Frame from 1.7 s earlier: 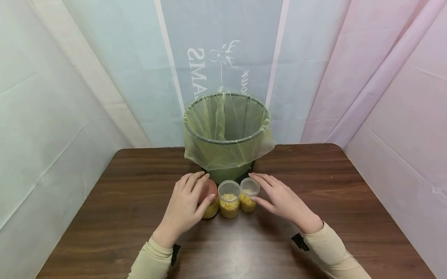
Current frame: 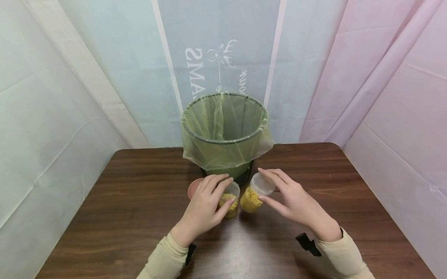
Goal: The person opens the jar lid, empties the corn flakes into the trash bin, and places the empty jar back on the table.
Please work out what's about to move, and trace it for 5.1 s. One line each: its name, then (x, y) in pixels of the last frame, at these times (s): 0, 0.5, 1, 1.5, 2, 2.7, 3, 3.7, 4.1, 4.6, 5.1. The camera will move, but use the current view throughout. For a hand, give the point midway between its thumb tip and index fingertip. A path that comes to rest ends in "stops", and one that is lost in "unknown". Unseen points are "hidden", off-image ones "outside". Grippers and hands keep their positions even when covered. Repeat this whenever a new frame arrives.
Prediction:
small clear plastic jar: (254, 195) (257, 191) (253, 190) (249, 190) (247, 189) (245, 187) (246, 188) (248, 188) (248, 188) (250, 192) (247, 192)
left hand: (237, 191) (245, 195) (249, 196) (247, 194) (245, 193) (242, 190) (244, 192) (247, 193) (247, 193) stops
right hand: (263, 185) (266, 182) (265, 182) (262, 181) (261, 180) (259, 173) (261, 173) (264, 176) stops

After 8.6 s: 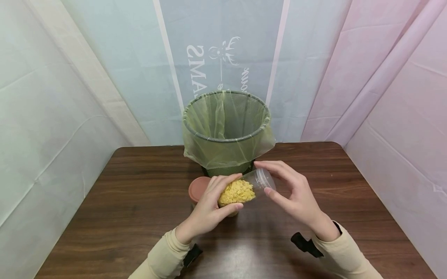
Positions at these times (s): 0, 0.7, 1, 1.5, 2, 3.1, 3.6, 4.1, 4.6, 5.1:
small clear plastic jar: (245, 188) (245, 185) (245, 185) (245, 189) (246, 192) (236, 189) (220, 182) (201, 178) (185, 174) (176, 174)
clear plastic jar lid: (265, 181) (266, 177) (266, 177) (265, 181) (268, 186) (286, 172) (295, 163) (299, 159) stops
left hand: (246, 192) (246, 189) (245, 189) (245, 192) (246, 195) (235, 196) (220, 190) (202, 184) (186, 180) (178, 180)
right hand: (265, 177) (264, 174) (263, 175) (264, 181) (270, 187) (290, 174) (296, 165) (300, 160) stops

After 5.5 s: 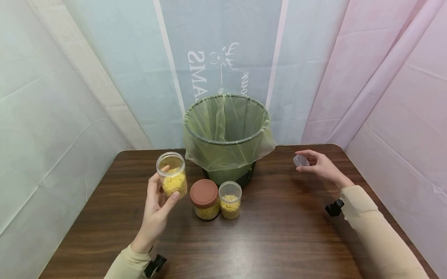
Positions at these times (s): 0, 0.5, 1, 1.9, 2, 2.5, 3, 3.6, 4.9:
small clear plastic jar: (172, 176) (170, 177) (170, 177) (172, 178) (172, 178) (171, 177) (172, 176) (173, 174) (180, 150)
left hand: (174, 181) (172, 183) (172, 183) (173, 183) (174, 183) (174, 183) (174, 183) (175, 180) (181, 154)
right hand: (301, 161) (304, 160) (307, 159) (311, 157) (311, 156) (311, 156) (311, 156) (311, 154) (291, 131)

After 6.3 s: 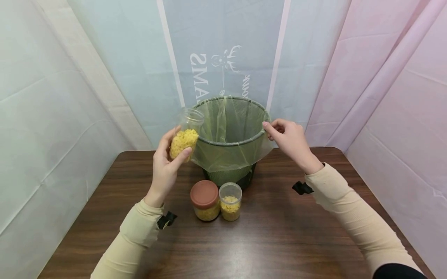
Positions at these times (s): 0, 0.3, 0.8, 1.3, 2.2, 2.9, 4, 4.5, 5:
small clear plastic jar: (186, 136) (189, 134) (186, 129) (190, 127) (198, 122) stops
left hand: (186, 138) (186, 139) (183, 130) (183, 127) (187, 120) (187, 118) (184, 116) (182, 114) (181, 113)

